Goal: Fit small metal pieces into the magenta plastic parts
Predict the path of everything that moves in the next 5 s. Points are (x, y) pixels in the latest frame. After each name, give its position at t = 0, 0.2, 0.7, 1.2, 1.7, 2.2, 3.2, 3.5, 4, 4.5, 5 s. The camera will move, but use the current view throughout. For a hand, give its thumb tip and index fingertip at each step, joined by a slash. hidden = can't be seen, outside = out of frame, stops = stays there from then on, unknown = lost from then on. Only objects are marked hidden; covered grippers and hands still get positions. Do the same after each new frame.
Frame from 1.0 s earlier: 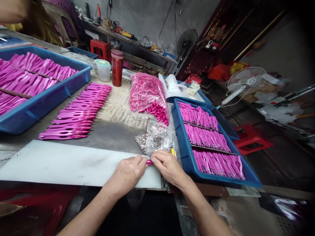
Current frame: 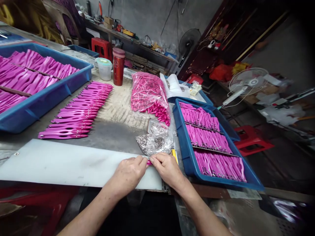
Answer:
right hand: (151, 157)/(149, 165) (151, 156)/(151, 165) (150, 156)/(150, 166) (158, 149)/(156, 154) (159, 144)/(157, 146) (159, 143)/(158, 146) (157, 159)/(156, 164) (155, 162)/(152, 166) (156, 163)/(152, 168) (153, 164)/(154, 166) (152, 161)/(149, 166)

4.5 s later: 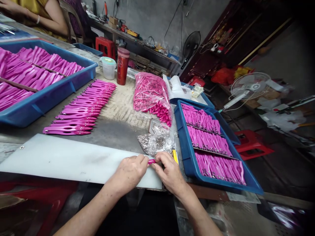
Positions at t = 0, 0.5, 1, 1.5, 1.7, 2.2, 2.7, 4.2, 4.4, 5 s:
magenta plastic tweezers: (151, 161) (148, 162) (144, 170) (147, 163) (148, 159) (146, 156) (148, 158) (144, 164) (145, 165) (146, 167)
thin metal file: (179, 172) (179, 172) (179, 172) (179, 172) (179, 172) (179, 172) (179, 172) (179, 159) (177, 160) (177, 163)
left hand: (147, 164)/(145, 166) (149, 163)/(146, 166) (148, 153)/(153, 160) (129, 140)/(151, 156) (123, 142)/(149, 153) (152, 157)/(152, 159) (152, 155)/(152, 160) (149, 159)/(148, 158) (149, 160)/(149, 162) (151, 163)/(151, 164)
right hand: (154, 163)/(155, 165) (153, 160)/(150, 164) (158, 162)/(158, 168) (163, 161)/(159, 164) (163, 160)/(159, 163) (157, 165)/(154, 167) (148, 171)/(146, 174) (178, 169)/(174, 164) (177, 172)/(176, 162) (178, 170)/(176, 167)

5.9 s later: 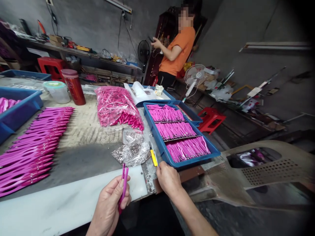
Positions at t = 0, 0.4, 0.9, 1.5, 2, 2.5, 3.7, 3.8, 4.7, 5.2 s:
magenta plastic tweezers: (124, 186) (123, 187) (123, 186) (123, 186) (122, 189) (124, 187) (128, 186) stops
thin metal file: (157, 163) (157, 163) (159, 167) (155, 174) (146, 177) (141, 183) (140, 186) stops
left hand: (126, 180)/(129, 179) (126, 181)/(129, 180) (125, 180)/(129, 180) (125, 179)/(129, 174) (123, 179)/(128, 178) (125, 182)/(130, 171) stops
right hand: (160, 167)/(160, 169) (160, 167)/(160, 170) (164, 173)/(160, 167) (158, 183)/(155, 174) (149, 186)/(146, 182) (148, 192)/(140, 188) (146, 193)/(143, 201) stops

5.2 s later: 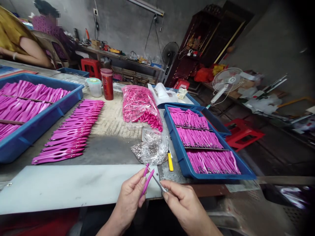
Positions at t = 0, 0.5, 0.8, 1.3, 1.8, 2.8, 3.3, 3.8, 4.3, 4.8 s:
magenta plastic tweezers: (147, 182) (146, 181) (144, 179) (142, 174) (144, 174) (141, 173) (147, 175) (152, 173) (154, 188) (147, 187)
thin metal file: (160, 185) (159, 185) (171, 170) (177, 166) (174, 165) (176, 168) (176, 168) (176, 168) hidden hidden
left hand: (149, 177)/(149, 167) (148, 177)/(150, 168) (146, 175)/(149, 167) (147, 178)/(149, 170) (149, 180)/(150, 170) (147, 168)/(144, 160) (148, 170)/(149, 162) (144, 172)/(143, 161) (150, 185)/(150, 181) (141, 187)/(139, 186)
right hand: (164, 193)/(160, 202) (164, 195)/(159, 201) (174, 182)/(168, 175) (178, 174)/(176, 167) (176, 174)/(176, 165) (146, 188)/(144, 195) (150, 183)/(153, 192) (155, 180)/(159, 187) (153, 189)/(161, 194) (147, 185)/(154, 193)

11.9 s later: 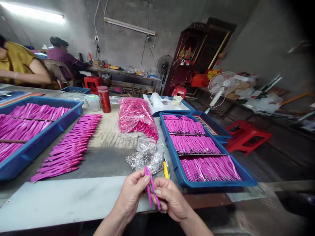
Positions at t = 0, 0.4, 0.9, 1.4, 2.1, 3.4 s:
magenta plastic tweezer arm: (148, 187) (146, 187) (147, 189) (147, 189) (147, 189) (143, 177)
magenta plastic tweezer arm: (154, 190) (151, 188) (150, 188) (150, 189) (149, 189) (146, 177)
left hand: (152, 176)/(152, 179) (151, 178)/(151, 178) (152, 181)/(152, 183) (153, 182)/(152, 185) (153, 181)/(150, 189) (149, 171)/(147, 177)
right hand: (153, 188)/(154, 192) (148, 189)/(152, 197) (149, 190)/(150, 198) (149, 190)/(150, 199) (148, 189)/(152, 200) (144, 178)/(147, 186)

